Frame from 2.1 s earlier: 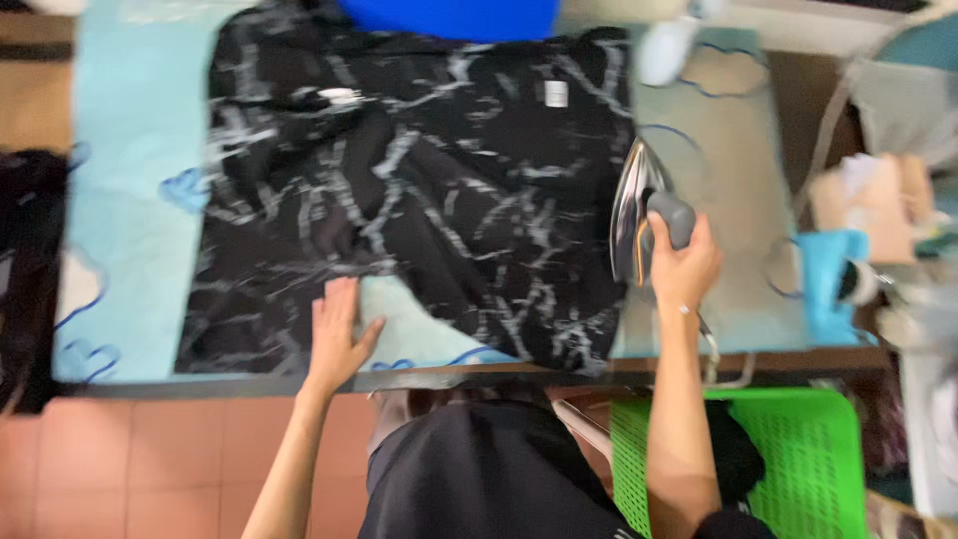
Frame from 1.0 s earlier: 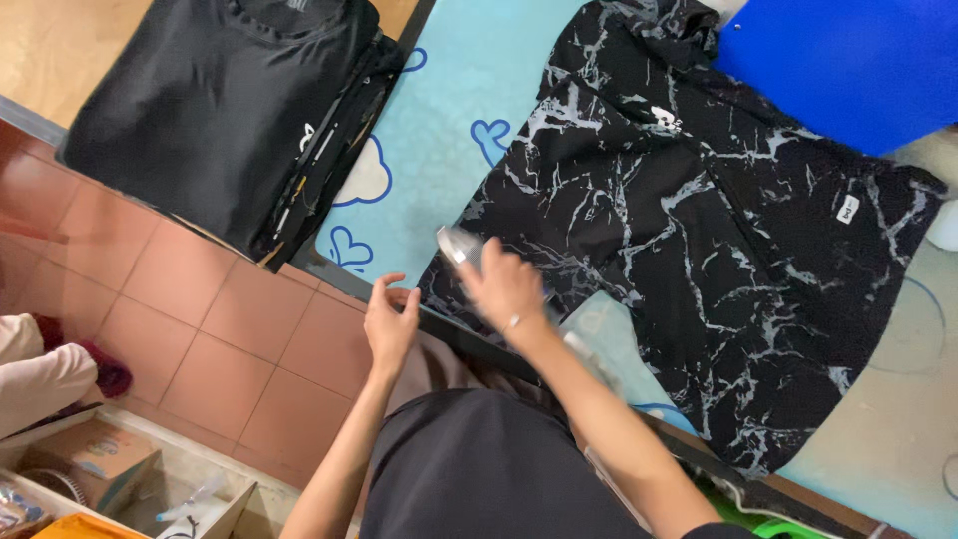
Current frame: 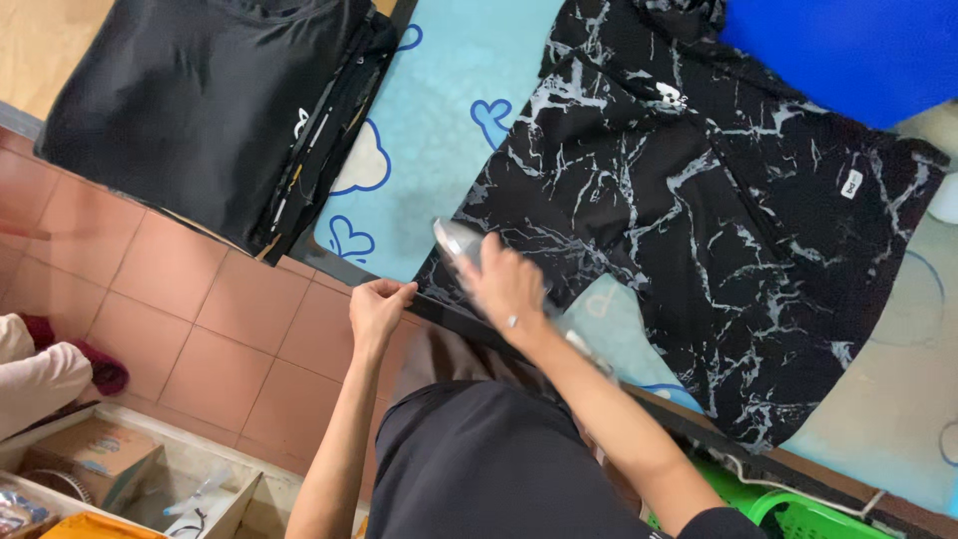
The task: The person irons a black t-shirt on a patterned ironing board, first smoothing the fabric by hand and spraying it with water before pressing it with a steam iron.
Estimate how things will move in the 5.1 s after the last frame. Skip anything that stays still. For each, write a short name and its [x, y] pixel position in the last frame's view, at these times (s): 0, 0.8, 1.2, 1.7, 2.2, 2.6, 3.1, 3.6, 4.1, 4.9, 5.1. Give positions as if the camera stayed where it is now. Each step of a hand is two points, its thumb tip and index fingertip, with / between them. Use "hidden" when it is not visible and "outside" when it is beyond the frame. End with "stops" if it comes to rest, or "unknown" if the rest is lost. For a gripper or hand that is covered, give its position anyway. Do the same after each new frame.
black marble-print t-shirt: [689, 217] [689, 217] [689, 217] [689, 217] [689, 217] [689, 217] [689, 217] [689, 217] [689, 217] [690, 234] [691, 236]
grey steam iron: [482, 269] [545, 280] [718, 357] [794, 377] [701, 349] [678, 348] [814, 391] [799, 390] [807, 382] [780, 372] [754, 369]
left hand: [417, 287]/[413, 291] [460, 281]/[456, 273] [579, 307]/[586, 295] [605, 263]/[607, 265] [585, 268]/[593, 261] [574, 276]/[587, 258] [684, 388]/[709, 344] [695, 403]/[733, 379] [646, 339]/[665, 321] [667, 235]/[657, 238] [666, 230]/[661, 238]
right hand: [460, 260]/[491, 243] [541, 272]/[571, 261] [729, 344]/[756, 358] [800, 367]/[822, 372] [703, 347]/[718, 340] [670, 347]/[687, 337] [827, 372]/[843, 393] [805, 379]/[825, 387] [822, 383]/[831, 368] [794, 382]/[807, 369] [751, 379]/[767, 366]

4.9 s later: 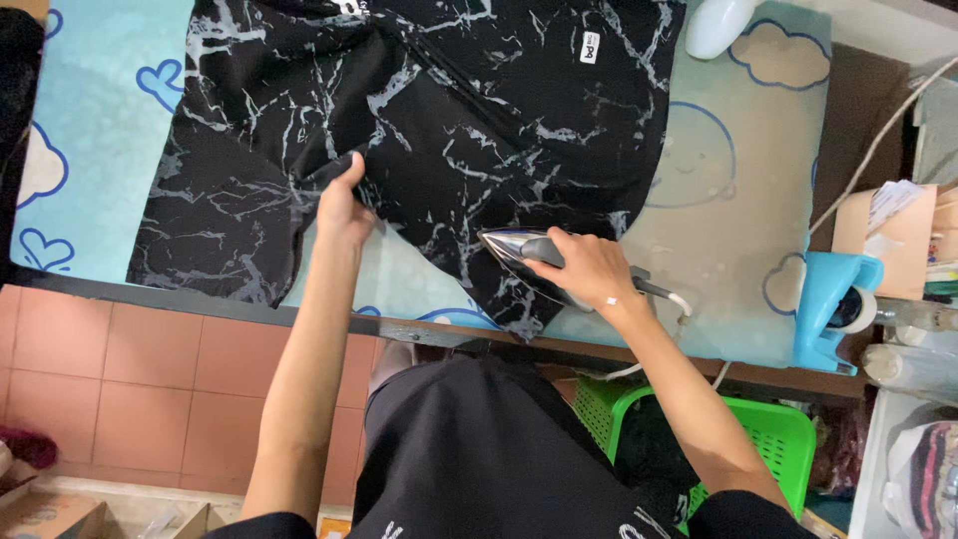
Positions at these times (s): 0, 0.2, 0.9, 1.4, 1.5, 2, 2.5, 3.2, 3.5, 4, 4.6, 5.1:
black marble-print t-shirt: [419, 142] [421, 145] [418, 134] [421, 129] [418, 124] [424, 121] [429, 164] [424, 152] [429, 115] [433, 105] [433, 61] [433, 61]
grey steam iron: [539, 260] [524, 266] [517, 313] [767, 179] [761, 183] [767, 100] [767, 100] [767, 100] [767, 100] [767, 100] [753, 106] [605, 99]
left hand: [365, 148]/[369, 155] [362, 143]/[370, 153] [378, 183]/[368, 181] [350, 239]/[329, 207] [346, 237]/[327, 202] [306, 178]/[306, 149] [308, 227]/[304, 231] [316, 318]/[325, 324] [394, 295]/[384, 260] [514, 236]/[526, 190] [538, 229]/[551, 186] [451, 160]/[430, 118]
right hand: [530, 265]/[553, 249] [505, 275]/[528, 258] [502, 316]/[528, 304] [777, 191]/[802, 196] [774, 197]/[791, 205] [563, 260]/[570, 274] [614, 281]/[618, 292] [605, 327]/[630, 334] [625, 296]/[635, 305] [642, 237]/[652, 252] [733, 119]/[763, 134] [603, 78]/[640, 106]

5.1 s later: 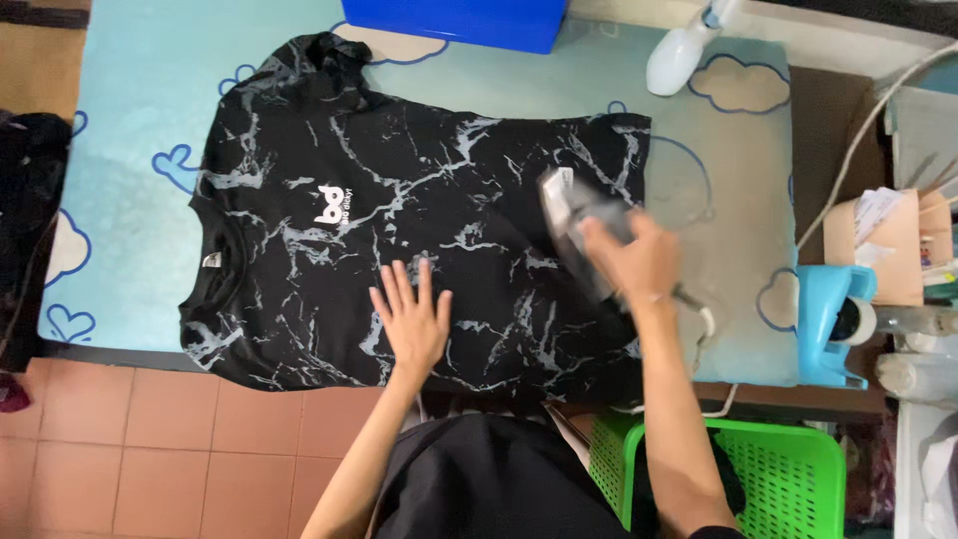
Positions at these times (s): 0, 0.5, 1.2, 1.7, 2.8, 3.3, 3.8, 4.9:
black marble-print t-shirt: [427, 247] [427, 247] [427, 247] [427, 247] [414, 210] [407, 218] stops
grey steam iron: [587, 232] [487, 232] [533, 284] [548, 316] [575, 226] [629, 165] [553, 184] [349, 141]
left hand: [449, 293]/[426, 259] [332, 288]/[298, 264] [451, 308]/[447, 264] [492, 252]/[500, 215] [627, 119]/[620, 107] [628, 79]/[642, 77] [457, 154]/[452, 125] [234, 163]/[199, 141]
right hand: [582, 223]/[620, 238] [467, 219]/[507, 223] [532, 267]/[560, 290] [540, 302]/[558, 313] [555, 218]/[580, 221] [624, 149]/[647, 172] [541, 182]/[568, 189] [343, 146]/[374, 140]

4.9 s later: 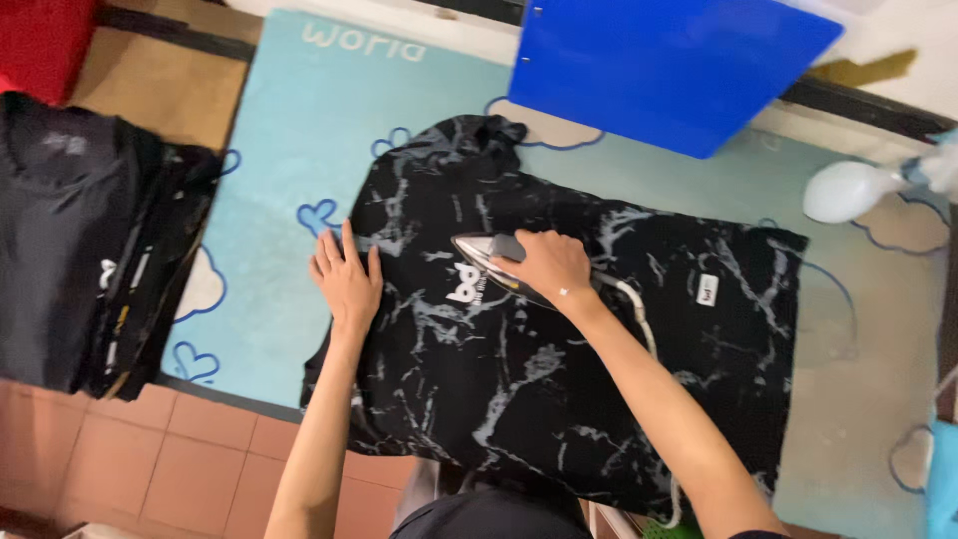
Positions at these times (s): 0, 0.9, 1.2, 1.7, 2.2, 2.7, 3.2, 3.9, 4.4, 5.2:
black marble-print t-shirt: [546, 337] [546, 337] [546, 337] [546, 337] [546, 337] [546, 337] [546, 337] [547, 413] [540, 468] [561, 465]
grey steam iron: [509, 262] [584, 246] [662, 296] [767, 365] [926, 361] [886, 461] stops
left hand: [373, 246]/[345, 222] [466, 307]/[459, 273] [563, 368]/[556, 321] [643, 350]/[641, 304] [672, 455]/[684, 412] [553, 396]/[540, 359] [425, 336]/[396, 304] [378, 309]/[359, 326] [396, 429]/[380, 412] [466, 307]/[467, 293]
right hand: [496, 259]/[522, 250] [574, 227]/[610, 243] [666, 275]/[693, 298] [786, 345]/[807, 373] outside [818, 425]/[881, 447] [516, 349]/[522, 319] [560, 295]/[576, 303] [569, 423]/[578, 409] [544, 325]/[531, 305]

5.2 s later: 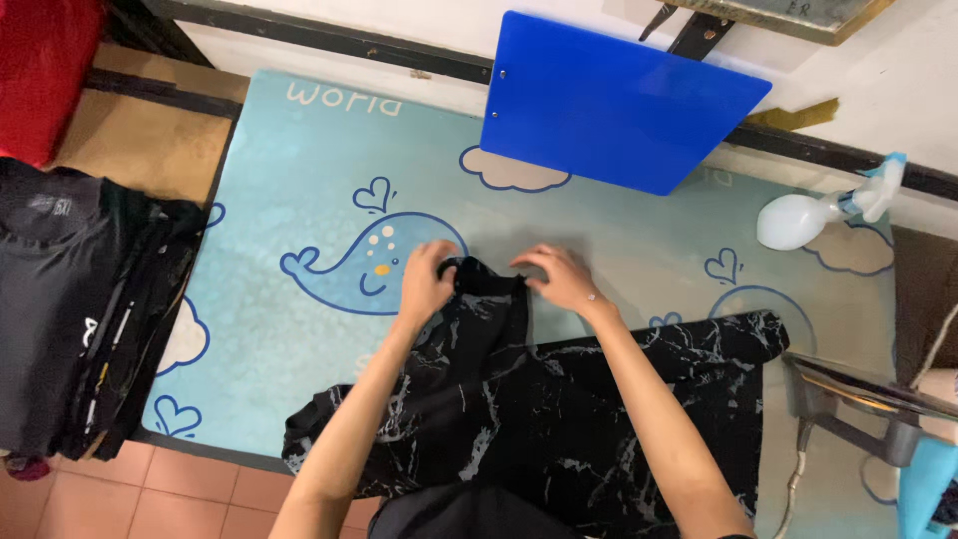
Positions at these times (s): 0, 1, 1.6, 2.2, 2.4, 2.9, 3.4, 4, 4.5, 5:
black marble-print t-shirt: [546, 419] [534, 407] [541, 405] [537, 405] [531, 399] [530, 417] stops
grey steam iron: [861, 412] [861, 412] [861, 412] [861, 412] [861, 412] [861, 412] [861, 412] [861, 412] [806, 339] [492, 317]
left hand: [452, 271]/[453, 257] [434, 232]/[432, 230] [429, 217]/[430, 218] [426, 246]/[423, 245] [428, 259]/[416, 258] [394, 341]/[374, 333] [525, 325]/[524, 281] [639, 443]/[645, 396] [603, 477]/[604, 433] [387, 333]/[369, 335]
right hand: [526, 284]/[513, 266] [514, 290]/[518, 286] [521, 253]/[534, 254] [529, 274]/[554, 259] [526, 276]/[546, 252] [438, 276]/[434, 238] [553, 310]/[564, 289] [796, 428]/[855, 441] [808, 339]/[830, 356] [468, 317]/[499, 304]

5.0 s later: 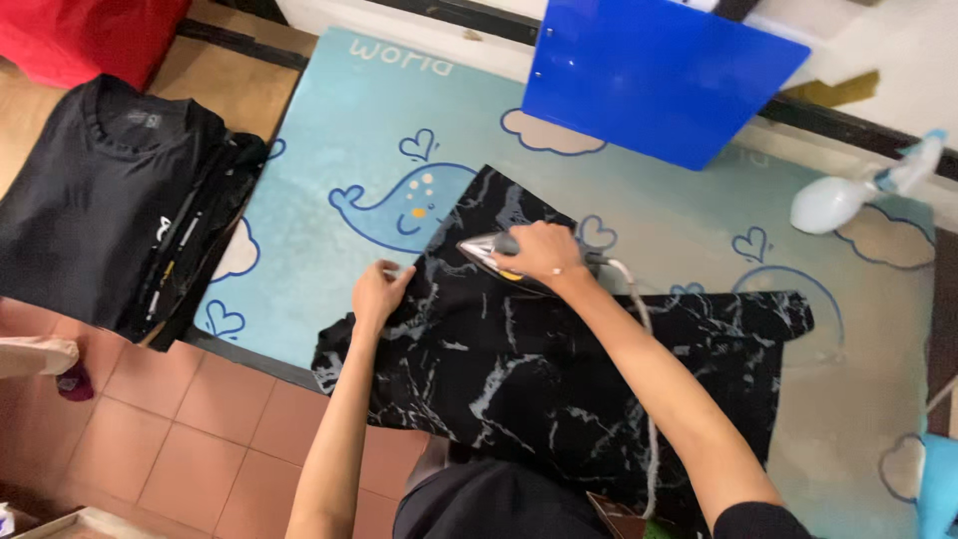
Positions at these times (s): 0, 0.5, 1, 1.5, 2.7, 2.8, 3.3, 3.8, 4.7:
black marble-print t-shirt: [546, 367] [546, 367] [546, 367] [546, 367] [521, 360] [532, 361] [561, 353] [549, 348] [548, 273]
grey steam iron: [516, 258] [469, 247] [519, 202] [505, 214] [736, 366] [812, 394] [867, 427] stops
left hand: [418, 270]/[400, 273] [402, 288]/[397, 294] [404, 294]/[398, 299] [404, 293]/[400, 297] [422, 277]/[407, 273] [427, 273]/[413, 269] [422, 183]/[415, 190] [412, 196]/[404, 196] [422, 111]/[409, 102]
right hand: [494, 255]/[524, 249] [442, 248]/[468, 244] [495, 181]/[529, 198] [482, 200]/[518, 210] [741, 362]/[772, 370] [815, 399]/[842, 406] [878, 445]/[888, 449] [685, 318]/[709, 294] [683, 178]/[694, 163]

